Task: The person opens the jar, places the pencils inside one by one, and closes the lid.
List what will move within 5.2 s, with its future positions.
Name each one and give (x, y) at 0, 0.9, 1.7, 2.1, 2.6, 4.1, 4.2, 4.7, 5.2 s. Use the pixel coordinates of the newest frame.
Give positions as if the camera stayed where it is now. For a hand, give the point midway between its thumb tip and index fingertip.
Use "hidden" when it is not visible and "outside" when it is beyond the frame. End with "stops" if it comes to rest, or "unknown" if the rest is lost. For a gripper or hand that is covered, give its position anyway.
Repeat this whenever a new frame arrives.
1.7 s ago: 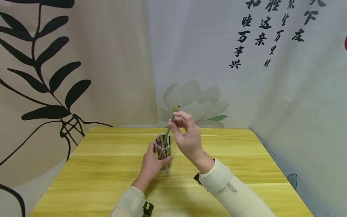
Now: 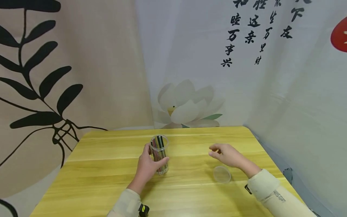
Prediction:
clear round plastic lid: (222, 175) (197, 160) (157, 142) (157, 143) (160, 145) (163, 146) stops
clear jar of colored pencils: (160, 156) (160, 156) (160, 157) (160, 158) (162, 159) (165, 160) stops
left hand: (159, 151) (159, 151) (158, 149) (160, 150) (162, 151) (165, 152) stops
right hand: (204, 151) (187, 156) (152, 145) (152, 147) (155, 145) (158, 147) (157, 146) (152, 146) (157, 146)

